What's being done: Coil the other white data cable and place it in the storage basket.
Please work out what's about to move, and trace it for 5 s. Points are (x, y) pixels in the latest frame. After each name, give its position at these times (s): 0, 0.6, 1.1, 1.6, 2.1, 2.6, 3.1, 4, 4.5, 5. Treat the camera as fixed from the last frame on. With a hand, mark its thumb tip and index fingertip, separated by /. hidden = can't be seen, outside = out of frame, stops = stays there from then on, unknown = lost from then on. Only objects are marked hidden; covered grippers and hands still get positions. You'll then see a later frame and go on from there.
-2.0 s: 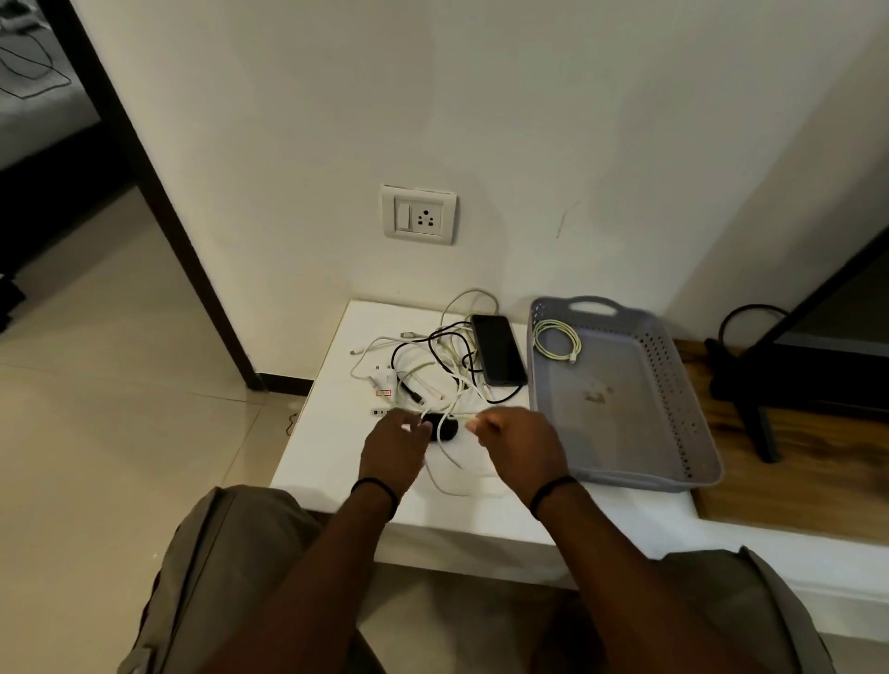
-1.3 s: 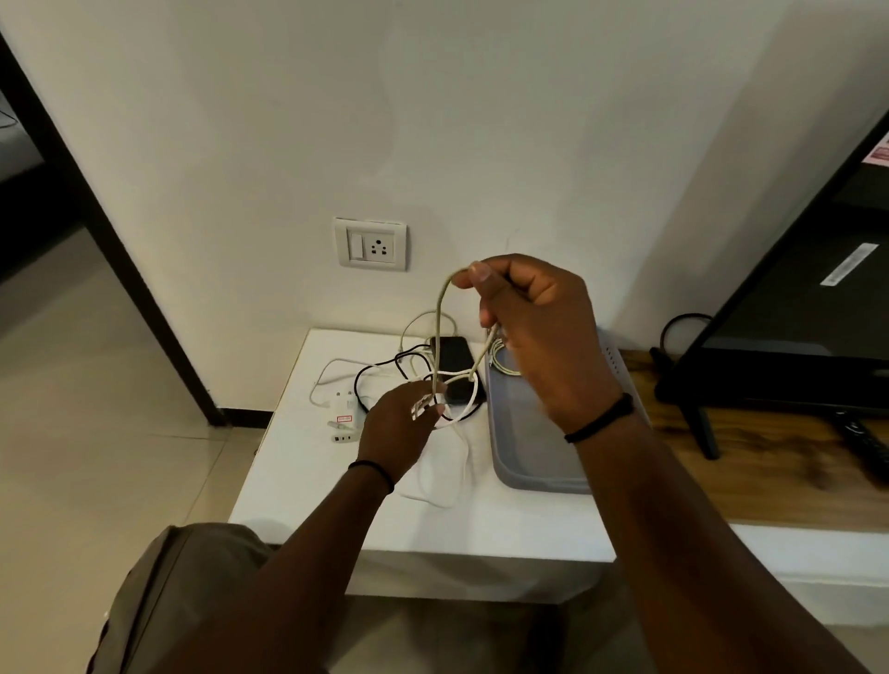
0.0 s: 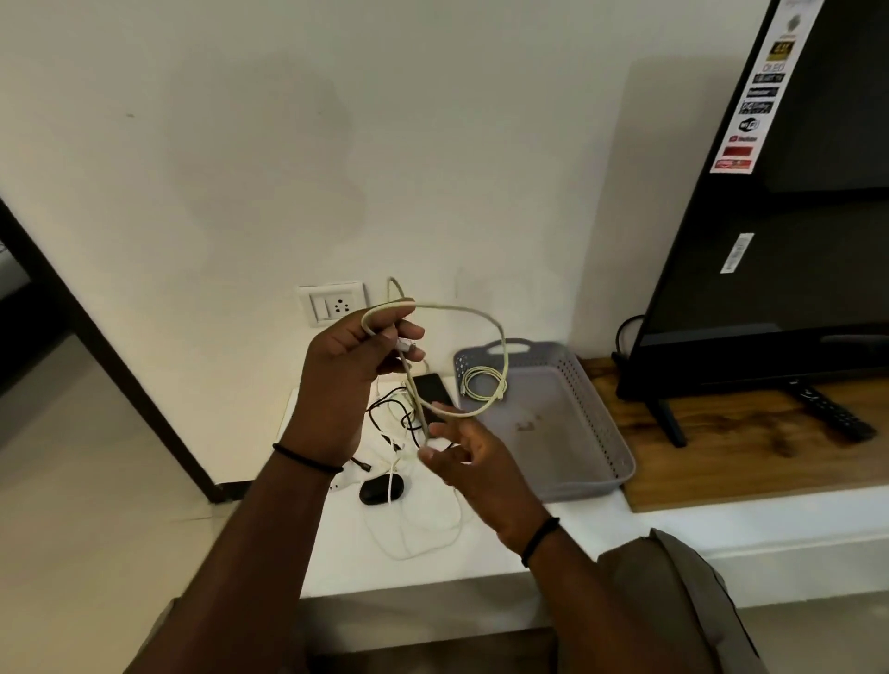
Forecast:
yellowish-white data cable: (444, 341) (420, 470) (413, 450) (418, 450) (450, 455) (517, 432) (549, 426) (477, 495) (445, 484) (445, 442)
left hand: (394, 332)/(413, 311) (355, 434)/(368, 447) (358, 447)/(363, 472) (428, 482)/(444, 516) (455, 545)/(447, 567) (395, 572)/(388, 596) (398, 560)/(386, 569) (479, 511)/(486, 480) (447, 435)/(469, 453) (439, 459)/(436, 486)
right hand: (415, 453)/(425, 412) (464, 464)/(455, 489) (468, 455)/(477, 435) (439, 470)/(452, 461) (465, 437)/(453, 442) (528, 363)/(517, 354) (636, 314)/(591, 329) (466, 379)/(446, 455) (427, 372)/(439, 454) (458, 320)/(449, 408)

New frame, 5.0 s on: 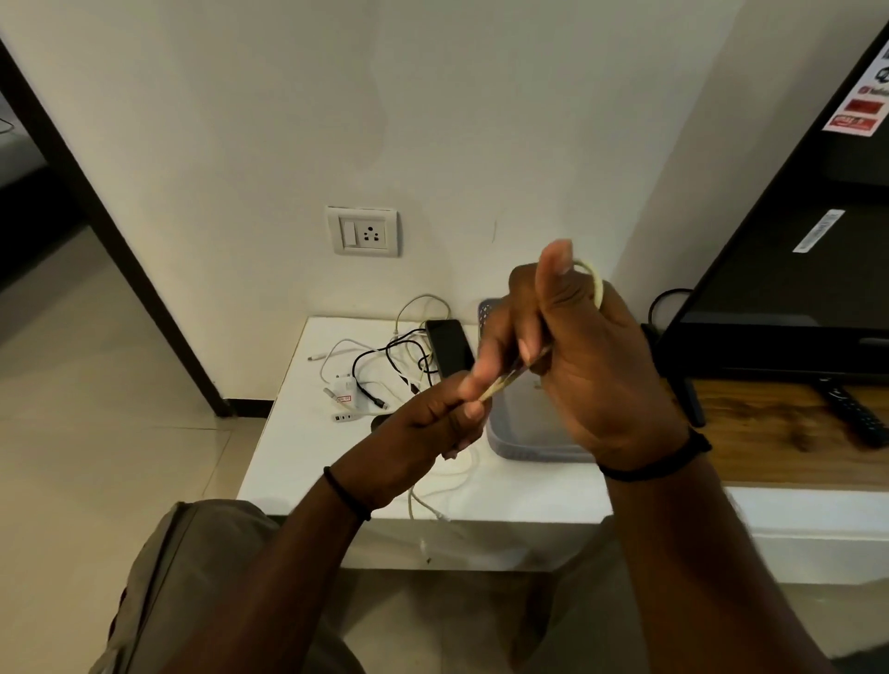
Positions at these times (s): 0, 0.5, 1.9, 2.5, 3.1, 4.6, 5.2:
yellowish-white data cable: (497, 386) (525, 371) (473, 471) (450, 384) (410, 436) (476, 428) (399, 378)
left hand: (477, 404)/(470, 431) (434, 437)/(421, 464) (409, 393)/(410, 425) (383, 328)/(408, 306) (412, 385)/(421, 345) (458, 429)/(470, 452) (365, 348)/(380, 340)
right hand: (557, 246)/(519, 348) (755, 128)/(673, 259) (526, 397)/(589, 355) (475, 424)/(462, 423) (442, 459)/(421, 445) (498, 396)/(500, 387) (449, 453)/(438, 455)

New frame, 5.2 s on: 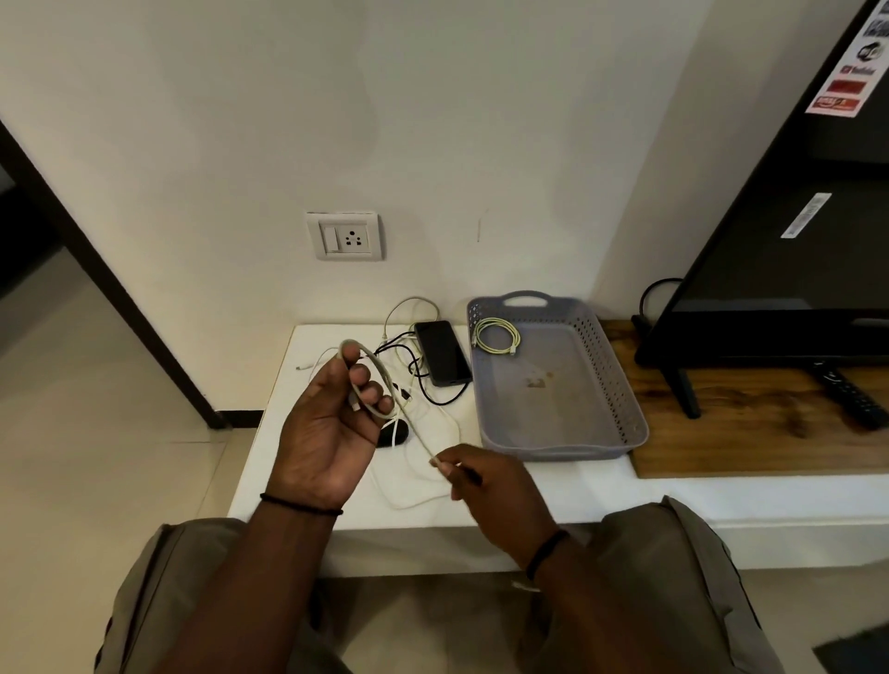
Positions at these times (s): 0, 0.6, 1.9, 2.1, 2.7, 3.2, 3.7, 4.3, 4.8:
yellowish-white data cable: (382, 389) (423, 419) (447, 398) (375, 376) (396, 403) (427, 423) (472, 427) (384, 398) (432, 438)
left hand: (345, 361)/(359, 353) (424, 420)/(441, 426) (405, 370)/(420, 397) (321, 349)/(343, 358) (412, 411)/(405, 434) (447, 438)/(431, 461) (451, 405)/(453, 449) (389, 388)/(403, 412) (442, 436)/(433, 469)
right hand: (439, 463)/(427, 465) (426, 450)/(418, 453) (485, 423)/(476, 435) (465, 451)/(449, 448) (405, 460)/(403, 481) (471, 428)/(472, 424) (503, 410)/(498, 398) (408, 503)/(400, 468) (439, 462)/(447, 453)

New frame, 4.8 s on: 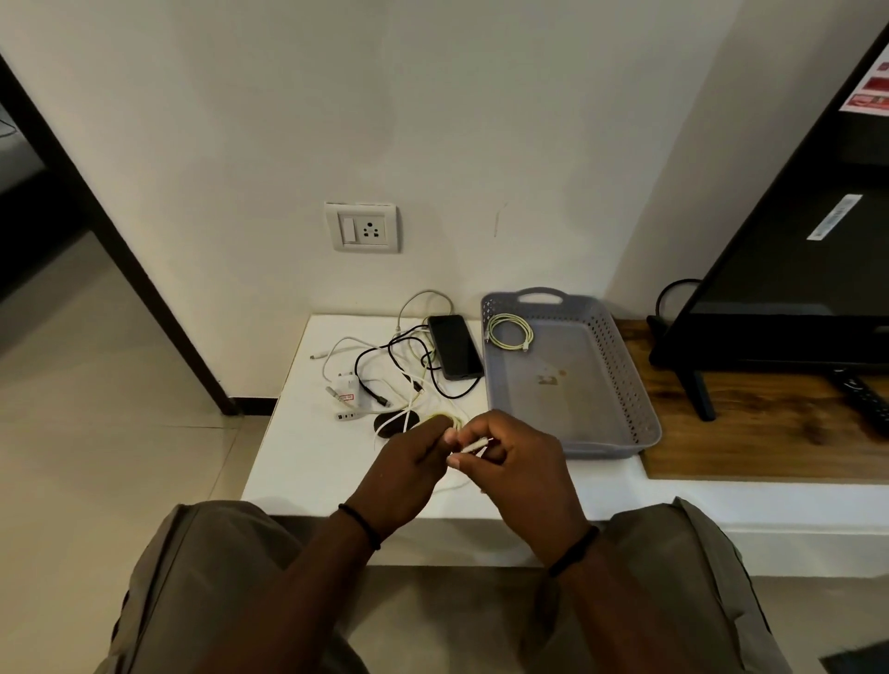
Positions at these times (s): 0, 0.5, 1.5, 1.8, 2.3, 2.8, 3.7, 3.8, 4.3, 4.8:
yellowish-white data cable: (447, 428) (465, 463) (463, 472) (457, 480) (469, 470) (474, 467) (523, 365) (521, 365) (509, 367) (507, 361)
left hand: (457, 427)/(447, 458) (486, 470)/(452, 492) (466, 430)/(461, 440) (451, 432)/(447, 452) (455, 444)/(447, 450) (449, 453)/(447, 440) (389, 388)/(392, 395) (385, 393)/(388, 401) (380, 401)/(386, 406) (371, 396)/(376, 401)
right hand: (453, 451)/(462, 443) (474, 437)/(463, 433) (472, 438)/(464, 451) (469, 442)/(466, 439) (477, 442)/(478, 439) (484, 441)/(484, 437) (534, 359)/(534, 363) (531, 359)/(532, 363) (523, 350)/(529, 373) (525, 336)/(522, 346)

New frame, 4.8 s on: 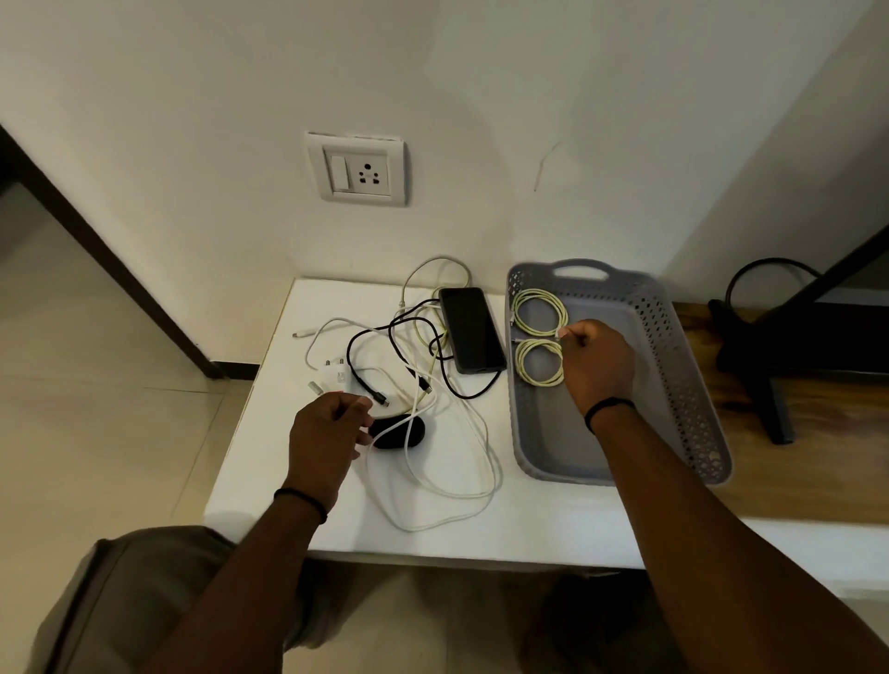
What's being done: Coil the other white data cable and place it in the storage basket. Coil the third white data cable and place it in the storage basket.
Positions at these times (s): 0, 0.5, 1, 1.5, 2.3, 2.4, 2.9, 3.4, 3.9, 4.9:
yellowish-white data cable: (428, 308) (428, 308) (416, 345) (426, 339) (435, 290) (428, 289) (431, 382) (504, 438) (419, 349) (429, 254)
bright white cable: (417, 410) (411, 411) (409, 405) (416, 367) (422, 360) (417, 363) (428, 405) (427, 399) (426, 412) (426, 412)
left hand: (363, 403)/(369, 408) (379, 410)/(381, 417) (381, 419)/(367, 414) (378, 412)/(371, 405) (376, 422)/(363, 443) (380, 426)/(379, 448) (402, 407)/(375, 373) (408, 401)/(419, 395) (402, 359)/(421, 364) (426, 446)/(408, 394)
right hand: (565, 330)/(559, 342) (443, 404)/(442, 411) (417, 391)/(419, 408) (452, 352)/(446, 362) (462, 265)/(459, 290) (466, 255)/(459, 282) (477, 383)/(495, 418) (591, 468)/(630, 513) (448, 417)/(445, 376) (473, 159)/(450, 154)

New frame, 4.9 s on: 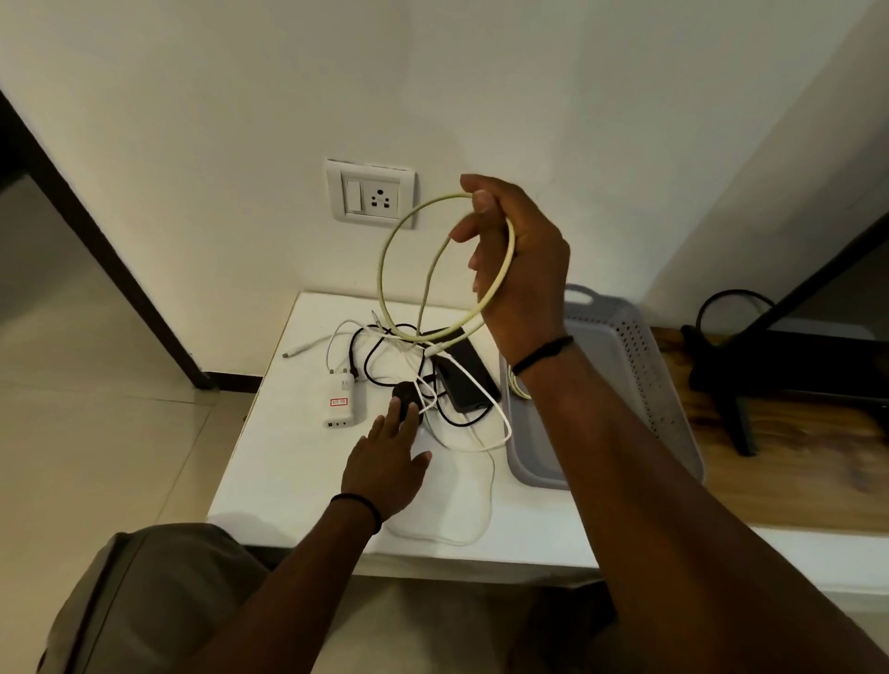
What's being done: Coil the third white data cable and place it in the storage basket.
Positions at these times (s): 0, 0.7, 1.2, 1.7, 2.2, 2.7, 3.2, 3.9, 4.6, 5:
yellowish-white data cable: (444, 271) (555, 409) (513, 373) (631, 324) (498, 308) (470, 383) (463, 386) (546, 356) (571, 321) (611, 424)
bright white cable: (451, 396) (466, 409) (449, 431) stops
left hand: (427, 451)/(410, 402) (437, 404)/(444, 389) (463, 456)/(485, 451) (412, 415)/(425, 418) (366, 365)/(387, 374) (428, 433)/(443, 444) (458, 445)/(475, 465) (481, 479)/(433, 509) (436, 440)/(409, 468) (479, 516)/(463, 456)
right hand: (492, 193)/(470, 188) (597, 262)/(539, 277) (565, 280)/(528, 277) (749, 216)/(689, 203) (521, 388)/(530, 380) (516, 440)/(505, 399) (483, 411)/(488, 396) (567, 261)/(566, 277) (693, 150)/(707, 170) (827, 150)/(744, 335)

